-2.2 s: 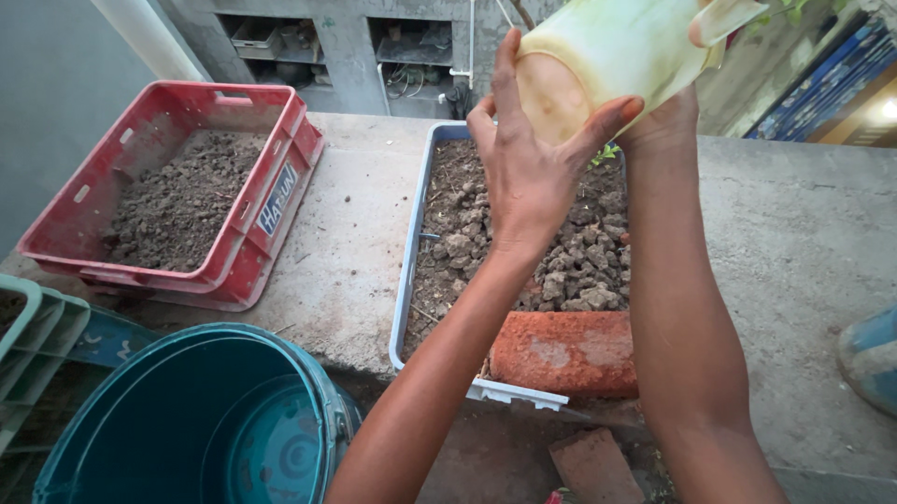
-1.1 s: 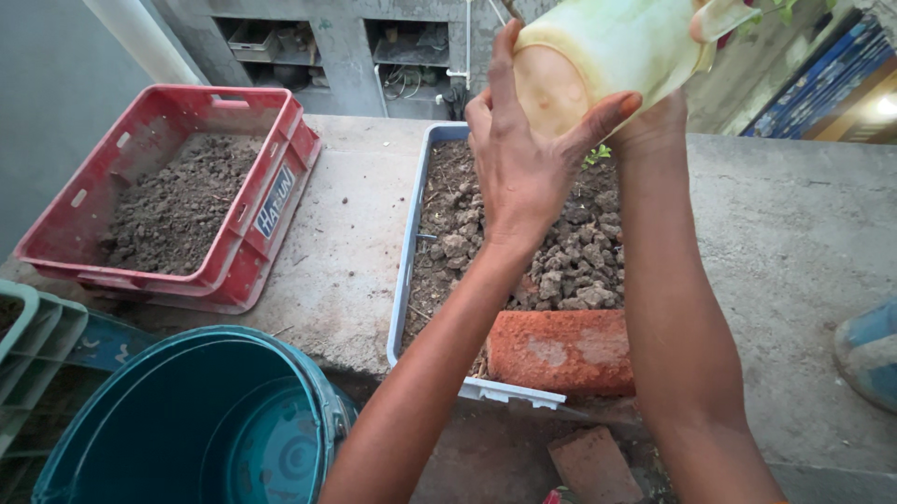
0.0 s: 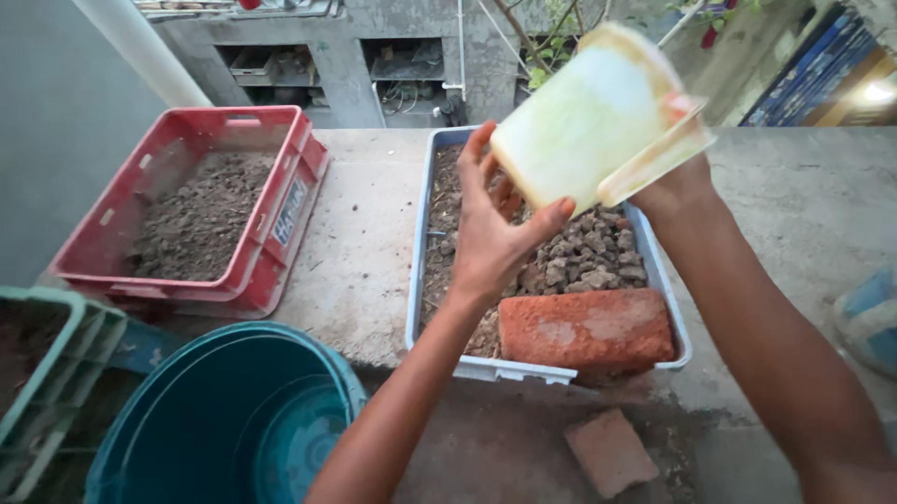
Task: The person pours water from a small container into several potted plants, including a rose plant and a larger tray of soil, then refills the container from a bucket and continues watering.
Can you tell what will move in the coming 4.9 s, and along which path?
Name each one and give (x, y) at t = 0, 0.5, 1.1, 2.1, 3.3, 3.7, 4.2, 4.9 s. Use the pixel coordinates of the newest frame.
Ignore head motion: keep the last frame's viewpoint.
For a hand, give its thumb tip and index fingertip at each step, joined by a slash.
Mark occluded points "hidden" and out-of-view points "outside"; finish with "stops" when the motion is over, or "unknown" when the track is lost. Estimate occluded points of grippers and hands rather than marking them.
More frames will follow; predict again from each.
pale yellow-green plastic mug: (596, 123) (371, 285) (173, 447) (263, 471) (309, 466) stops
left hand: (576, 207)/(486, 120) (340, 370)/(297, 290) outside/(53, 483) (246, 451)/(255, 442) (284, 453)/(296, 443) stops
right hand: (673, 108)/(617, 68) (425, 261)/(400, 220) (241, 385)/(202, 344) (291, 438)/(273, 436) (298, 448)/(298, 437) (297, 445)/(292, 437) (303, 443)/(298, 436) (303, 438)/(299, 436)

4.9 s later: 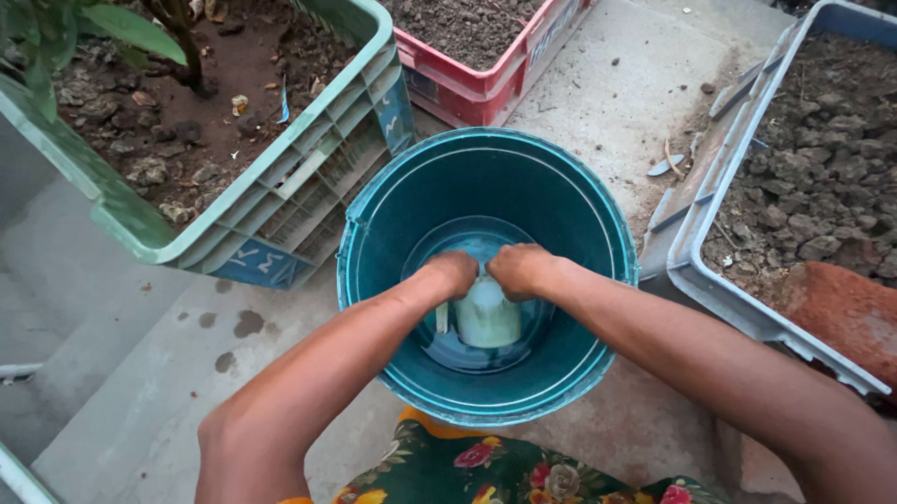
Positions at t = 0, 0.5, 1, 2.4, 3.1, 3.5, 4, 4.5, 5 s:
pale yellow-green plastic mug: (486, 305) (483, 301) (480, 290) (482, 287) (814, 268) outside outside outside outside
left hand: (459, 283)/(469, 282) (470, 279)/(475, 282) (464, 273)/(466, 277) (463, 289)/(465, 286) (837, 140)/(764, 57) outside outside outside outside
right hand: (511, 285)/(502, 281) (522, 293)/(515, 287) (514, 289)/(504, 283) (515, 293)/(502, 283) (865, 313)/(883, 268) outside outside outside outside

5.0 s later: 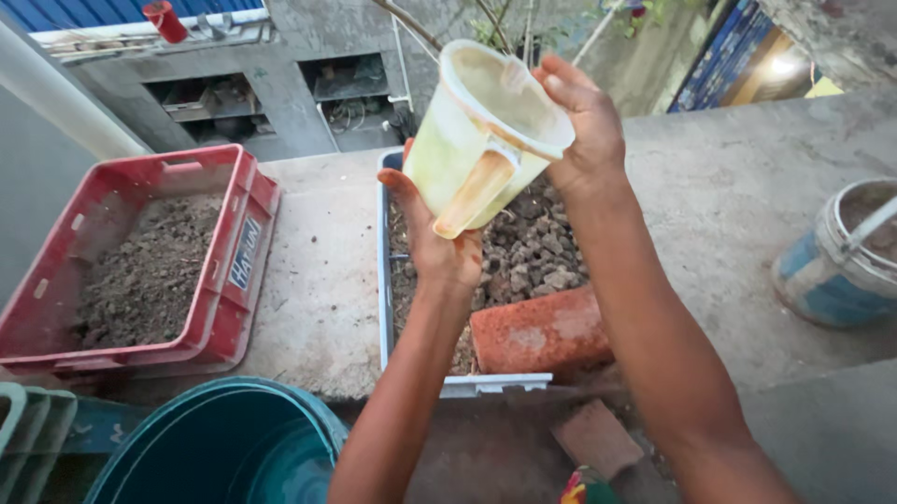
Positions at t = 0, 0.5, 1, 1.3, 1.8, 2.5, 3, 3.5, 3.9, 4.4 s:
left hand: (381, 183)/(418, 139) (384, 169)/(406, 145) (387, 164)/(406, 150) (387, 162)/(407, 148) (389, 159)/(410, 147) (394, 153)/(405, 145) stops
right hand: (555, 79)/(546, 59) (527, 95)/(511, 95) (525, 107)/(505, 106) (523, 110)/(499, 110) (519, 112)/(498, 108) (522, 109)/(499, 110) (523, 113)/(497, 113) (523, 110)/(494, 108) stops

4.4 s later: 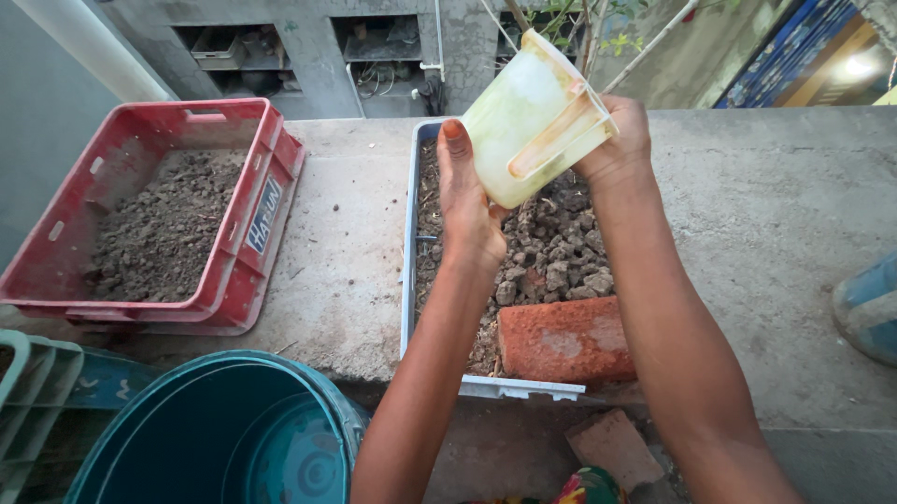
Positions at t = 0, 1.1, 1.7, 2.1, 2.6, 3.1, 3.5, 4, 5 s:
pale yellow-green plastic mug: (537, 122) (521, 137) (513, 153) (513, 157) (511, 161) (491, 161) (468, 161) (496, 170) (617, 176)
left hand: (447, 132)/(452, 121) (430, 145)/(469, 134) (415, 159)/(467, 154) (412, 155)/(470, 158) (411, 160)/(471, 163) (390, 162)/(455, 164) (367, 169)/(422, 162) (390, 176)/(449, 170) (530, 171)/(548, 163)
right hand: (592, 89)/(558, 83) (581, 105)/(546, 101) (572, 130)/(543, 120) (569, 132)/(545, 127) (575, 144)/(546, 131) (547, 137)/(517, 132) (522, 134)/(490, 130) (550, 142)/(518, 133) (678, 154)/(631, 143)

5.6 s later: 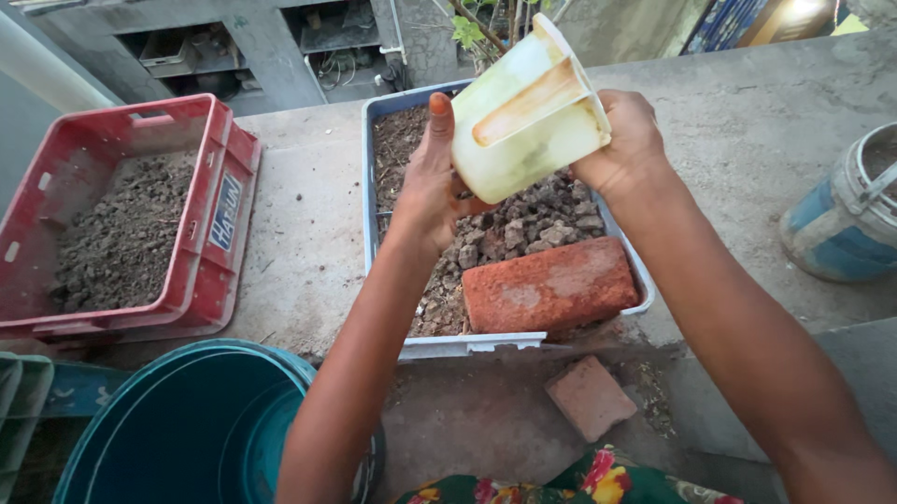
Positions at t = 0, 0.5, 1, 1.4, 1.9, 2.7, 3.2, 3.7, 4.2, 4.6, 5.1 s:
pale yellow-green plastic mug: (530, 112) (495, 114) (453, 122) (424, 127) (403, 129) (416, 150) (493, 151) (556, 116) (569, 92) (537, 86) (501, 65)
left hand: (432, 107)/(470, 107) (394, 110)/(444, 117) (347, 124)/(409, 130) (315, 128)/(379, 133) (295, 134)/(347, 130) (300, 158)/(353, 149) (395, 157)/(432, 147) (464, 114)/(486, 112) (479, 87)/(497, 85) (447, 80)/(466, 79) (412, 64)/(417, 59)
right hand: (586, 92)/(551, 86) (552, 90)/(520, 87) (506, 99)/(480, 93) (476, 102)/(443, 99) (455, 101)/(423, 101) (460, 118)/(426, 118) (541, 116)/(507, 117) (606, 88)/(566, 79) (622, 56)/(582, 42) (587, 51)/(550, 41) (563, 17)/(525, 2)

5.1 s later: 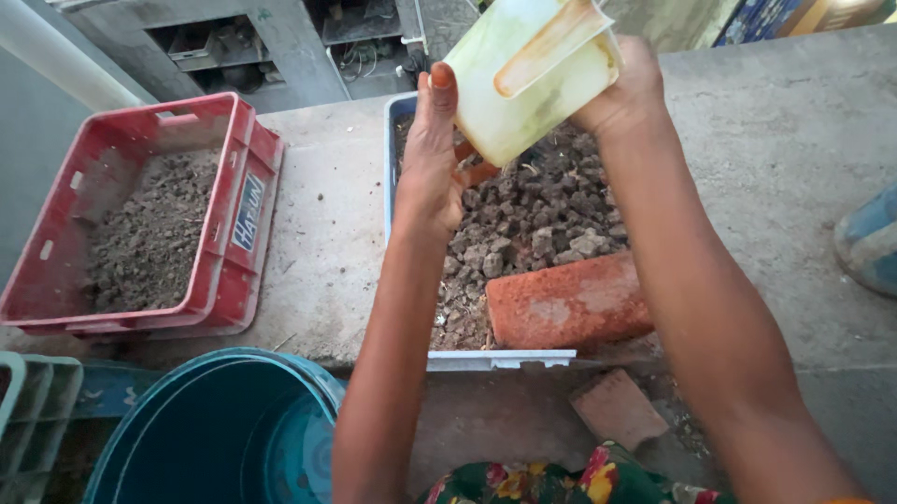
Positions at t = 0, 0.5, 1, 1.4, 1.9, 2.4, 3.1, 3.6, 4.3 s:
pale yellow-green plastic mug: (530, 73) (525, 54) (526, 48) stops
left hand: (433, 82)/(439, 68) (449, 71)/(420, 72) (504, 92)/(420, 67) (498, 95)/(418, 65) (489, 95)/(413, 66) (485, 97)/(410, 64) (488, 97)/(411, 65) (493, 94)/(412, 65) (495, 95)/(411, 65)
right hand: (598, 18)/(557, 1) outside outside outside outside outside outside stops

